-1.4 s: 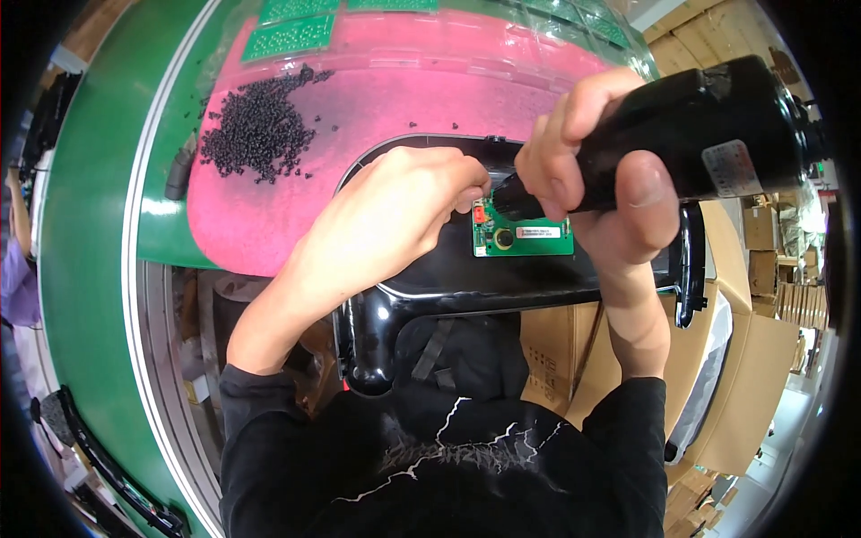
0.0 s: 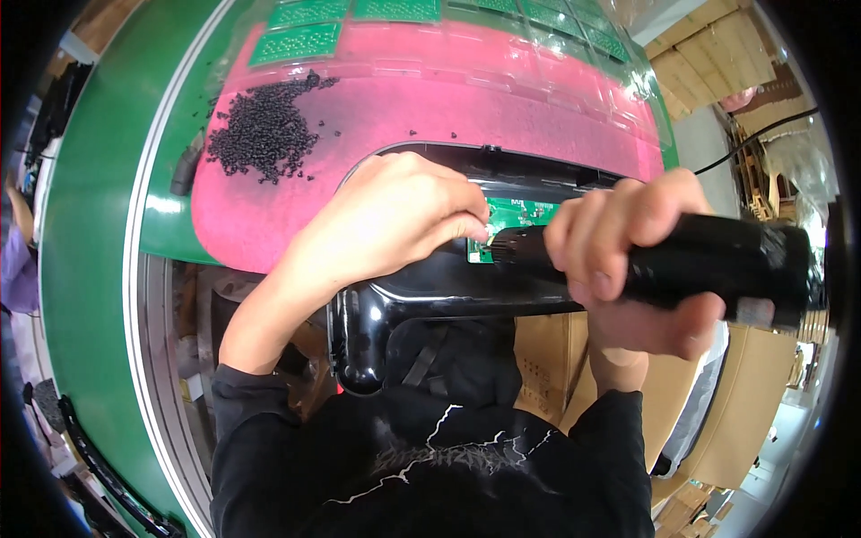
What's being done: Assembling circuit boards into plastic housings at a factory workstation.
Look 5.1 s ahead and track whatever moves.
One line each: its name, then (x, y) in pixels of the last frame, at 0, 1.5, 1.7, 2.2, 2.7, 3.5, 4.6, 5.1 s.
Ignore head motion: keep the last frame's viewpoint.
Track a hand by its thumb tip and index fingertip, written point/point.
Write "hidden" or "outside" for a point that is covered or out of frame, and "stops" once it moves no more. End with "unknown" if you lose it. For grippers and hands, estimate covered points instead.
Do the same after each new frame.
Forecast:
black electric screwdriver: (666, 260) (663, 267) (655, 266) (650, 263) (654, 264) (682, 289) (656, 205) (653, 151)
black plastic housing: (498, 273) (498, 273) (498, 273) (498, 273) (498, 273) (498, 273) (498, 273) (535, 226)
left hand: (478, 229)/(472, 211) (465, 236)/(477, 220) (470, 238)/(481, 225) (495, 187)/(477, 195) (489, 187)/(483, 179) (499, 261)/(501, 238) outside (332, 256)/(315, 267)
right hand: (738, 338)/(651, 210) (770, 380)/(738, 247) (762, 377)/(723, 244) (724, 349)/(663, 231) (690, 353)/(626, 229) (758, 409)/(750, 289) (679, 221)/(674, 194) (711, 171)/(700, 150)

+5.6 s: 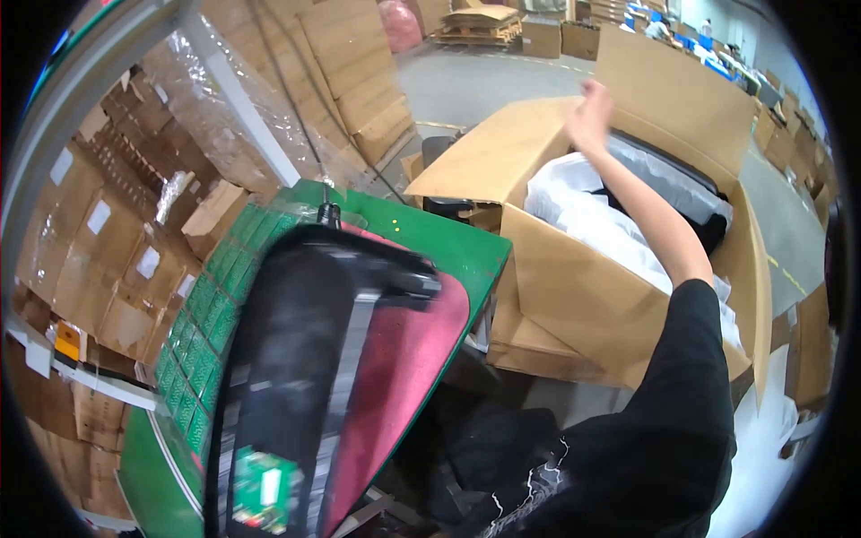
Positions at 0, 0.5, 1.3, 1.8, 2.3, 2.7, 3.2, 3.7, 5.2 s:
black plastic housing: (296, 377) (268, 495) outside stops
green circuit board: (265, 490) outside outside stops
black plastic housing: hidden (658, 217) (543, 171) (380, 377) (369, 384) (365, 402) stops
green circuit board: (218, 389) (218, 389) (218, 389) (218, 389) (213, 389) (219, 443) (358, 454) (345, 446) (314, 431)
left hand: outside outside (287, 516)/(253, 496) (294, 490)/(282, 476) (286, 482)/(276, 478) (291, 480)/(231, 461) (360, 496)/(311, 456) (347, 488)/(305, 450) (320, 464)/(284, 437)
right hand: (569, 101)/(584, 82) (640, 214)/(641, 195) (612, 120)/(603, 114) (354, 397)/(344, 390) (230, 386)/(193, 374) (245, 461)/(182, 398) (371, 409)/(372, 402) (387, 431)/(346, 393) (357, 406)/(310, 379)

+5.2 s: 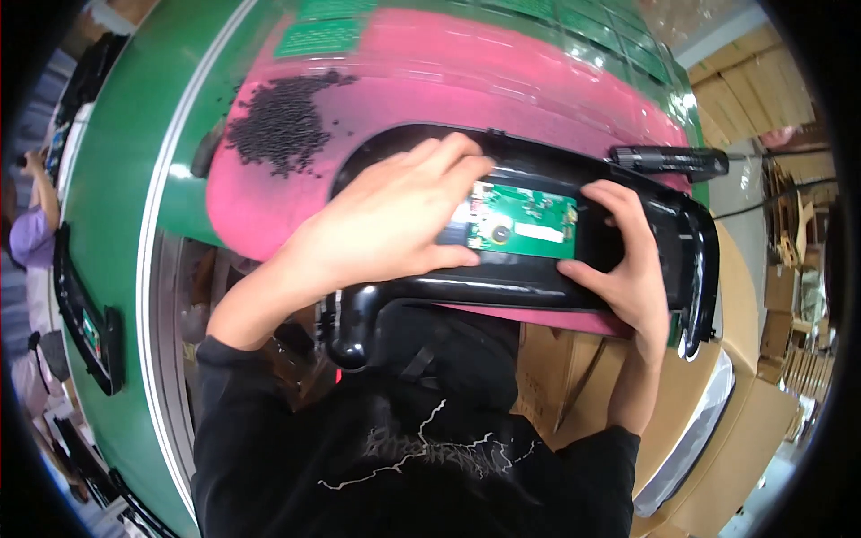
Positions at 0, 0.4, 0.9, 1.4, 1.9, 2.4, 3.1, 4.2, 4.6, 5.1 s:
black electric screwdriver: (667, 161) (670, 161) (686, 130) (695, 226) (709, 262) (696, 253) (691, 157) (629, 162) (616, 154) (584, 155)
green circuit board: (522, 221) (523, 195) stops
bunch of small black screws: hidden hidden hidden (558, 203) (579, 200) (560, 189) (581, 153) (507, 148) (492, 141) (467, 138)
left hand: (469, 246)/(489, 171) (310, 144)/(325, 118) (341, 106)/(346, 94) (529, 187)/(557, 174) (523, 178)/(551, 163) (523, 186)/(551, 160) (503, 169)/(506, 161) (496, 171)/(495, 154) (477, 159)/(481, 133) (450, 150)/(455, 133)
right hand: (569, 265)/(590, 191) (712, 166)/(716, 144) (739, 108)/(704, 87) (812, 265)/(779, 184) (804, 377)/(807, 279) (787, 385)/(799, 275) (749, 150)/(675, 105) (765, 186)/(688, 117) (764, 227)/(710, 128) (741, 258)/(709, 143)

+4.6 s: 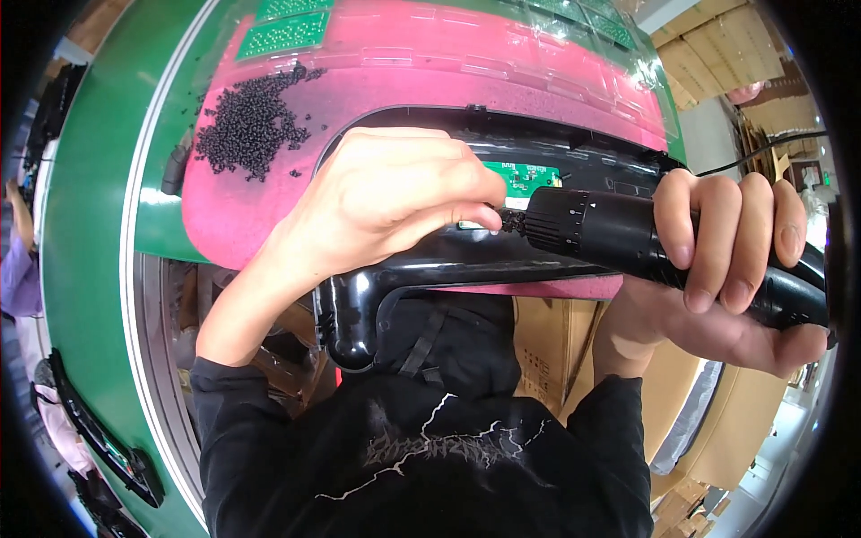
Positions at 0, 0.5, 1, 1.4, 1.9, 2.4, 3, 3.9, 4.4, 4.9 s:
black electric screwdriver: (673, 245) (644, 260) (622, 242) (611, 232) (586, 168) (576, 185) (598, 216) (602, 226) (593, 227) (564, 139)
bunch of small black screws: (513, 221) (475, 213) (457, 203) (448, 193) (421, 163) (408, 174) (427, 196) (434, 196) (424, 196) (408, 176)
left hand: (484, 222)/(487, 192) (446, 211)/(450, 190) (439, 199)/(442, 178) (433, 190)/(436, 172) (420, 169)/(418, 155) (420, 178)/(417, 159) (433, 188)/(441, 172) (423, 187)/(436, 177) (419, 190)/(433, 185) (409, 139)/(397, 153)
right hand: (800, 374)/(789, 254) (770, 431)/(790, 305) (757, 440)/(771, 276) (743, 451)/(763, 253) (773, 305)/(664, 121) (774, 349)/(685, 146) (773, 388)/(726, 199) (763, 407)/(737, 225) (747, 410)/(727, 230) (714, 163)/(556, 66)

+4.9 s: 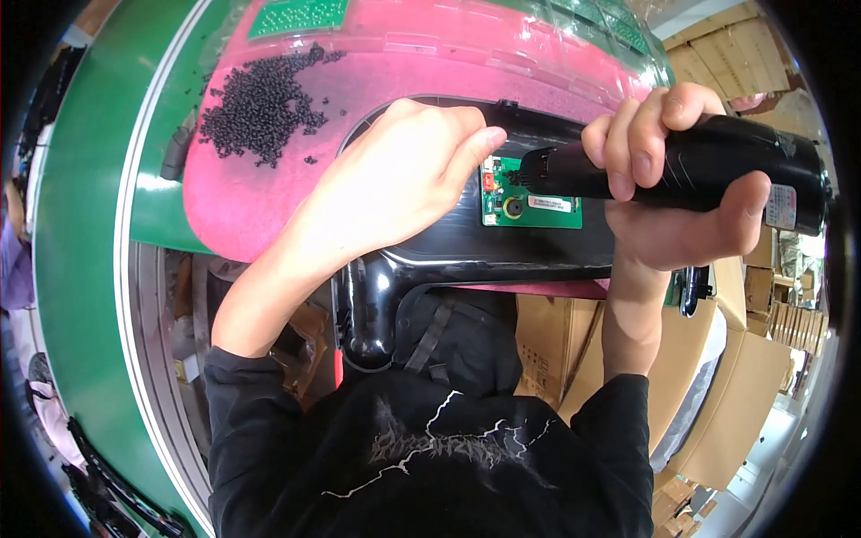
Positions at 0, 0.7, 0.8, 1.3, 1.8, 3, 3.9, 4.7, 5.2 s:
black electric screwdriver: (673, 164) (658, 147) (661, 145) (681, 136) (709, 248) (715, 247) (724, 287) (751, 242) (712, 152)
black plastic housing: (515, 237) (515, 237) (515, 237) (515, 237) (515, 237) (515, 237) (515, 237) (515, 237) (539, 233)
green circuit board: (531, 194) (531, 194) (531, 194) (531, 194) (531, 194) (531, 194) (531, 194) (531, 194) (551, 226)
bunch of small black screws: (514, 178) (508, 171) (511, 172) (541, 195) (570, 219) hidden (614, 271) (629, 190) (631, 162)
left hand: (487, 138)/(467, 151) (480, 160)/(474, 152) (482, 160)/(476, 152) (495, 171)/(486, 159) (535, 212)/(531, 189) (527, 167)/(488, 169) (549, 235)/(552, 212) (572, 200)/(588, 180) (433, 378)/(391, 393)
right hand: (781, 203)/(671, 97) (780, 209)/(662, 93) (781, 202)/(659, 90) (774, 159)/(645, 82) (810, 361)/(794, 247) (806, 335)/(694, 191) (789, 414)/(802, 310) (798, 280)/(743, 204) (769, 145)/(753, 133)

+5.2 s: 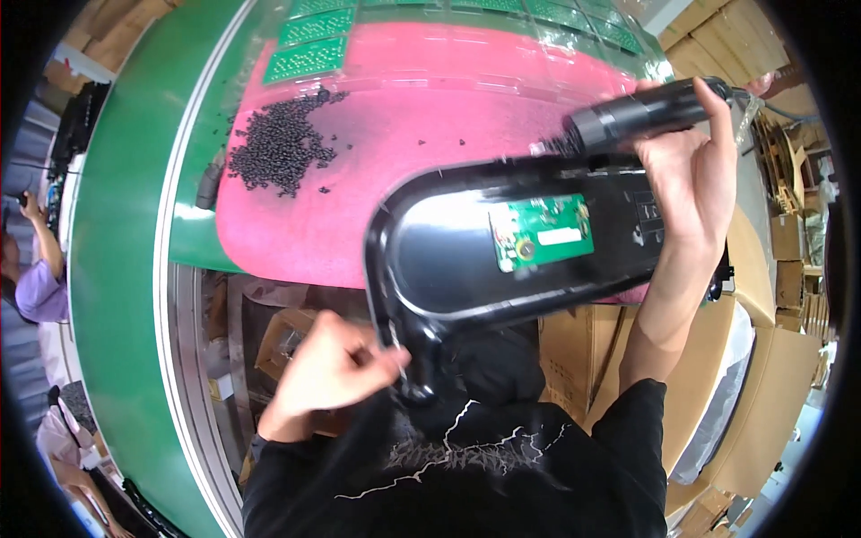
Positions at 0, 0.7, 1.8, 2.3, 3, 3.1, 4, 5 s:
black electric screwdriver: (643, 116) hidden (600, 124) stops
black plastic housing: (538, 242) (426, 149) hidden hidden hidden hidden (99, 343) (99, 343)
green circuit board: (541, 231) (308, 161) hidden hidden hidden hidden (107, 354) (107, 354)
black plastic housing: hidden hidden (767, 455) (722, 393) (712, 397) (722, 412) (623, 345) (452, 273)
left hand: (398, 350)/(367, 366) (194, 401)/(251, 337) (133, 231)/(156, 191) (219, 223)/(241, 206) (437, 309)/(450, 302) (511, 345)/(510, 342) (429, 357)/(434, 269) (361, 268)/(373, 253)
right hand: (696, 85)/(677, 80) (693, 485)/(786, 390) (720, 379)/(748, 396) (712, 398)/(721, 406) (703, 403)/(712, 404) (727, 424)/(731, 426) (624, 363)/(610, 320) (353, 73)/(340, 48)

